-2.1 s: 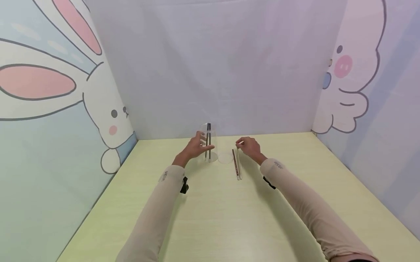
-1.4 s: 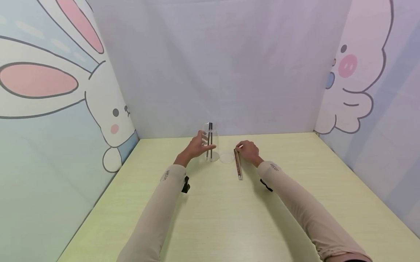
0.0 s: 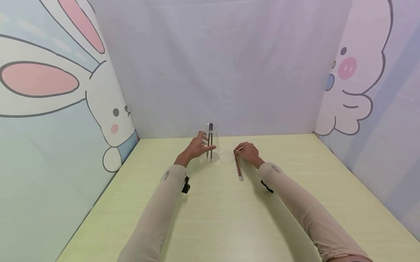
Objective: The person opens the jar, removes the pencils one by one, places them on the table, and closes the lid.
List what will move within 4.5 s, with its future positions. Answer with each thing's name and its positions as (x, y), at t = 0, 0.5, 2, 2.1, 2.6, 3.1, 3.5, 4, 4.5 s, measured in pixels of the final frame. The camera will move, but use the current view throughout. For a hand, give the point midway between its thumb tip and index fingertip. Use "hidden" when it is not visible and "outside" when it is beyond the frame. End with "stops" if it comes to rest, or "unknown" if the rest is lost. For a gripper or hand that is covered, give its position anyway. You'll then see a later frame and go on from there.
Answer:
right hand: (237, 151) (237, 145) (216, 120) (215, 120) (210, 125) (208, 126) (209, 126) (209, 127) (208, 123)

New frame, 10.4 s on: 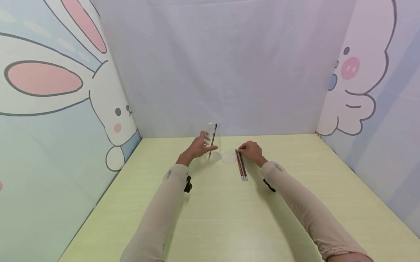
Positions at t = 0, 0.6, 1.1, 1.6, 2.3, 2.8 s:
right hand: (239, 150) (241, 149) (239, 143) (230, 130) (223, 122) (217, 123)

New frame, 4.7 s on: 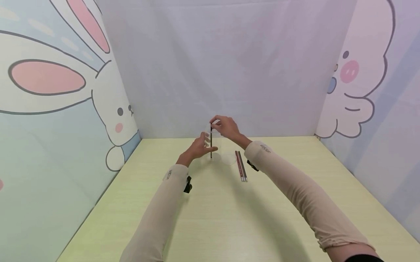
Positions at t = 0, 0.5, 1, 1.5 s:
black pencil: (211, 140) (213, 132) (216, 124) (218, 110)
right hand: (210, 124) (212, 116) (215, 104) (217, 88)

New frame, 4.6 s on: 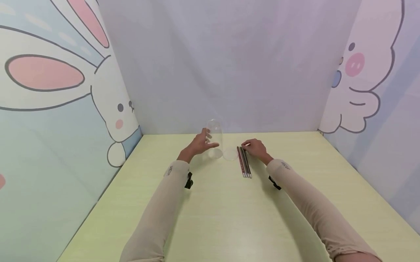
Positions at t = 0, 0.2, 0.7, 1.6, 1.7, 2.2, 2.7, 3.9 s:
clear round jar lid: (230, 154) (230, 154) (230, 154) (230, 153) (231, 153) (231, 141) (229, 118) (214, 123)
right hand: (243, 147) (243, 147) (243, 148) (229, 154) (228, 155) (229, 141) (224, 116) (210, 123)

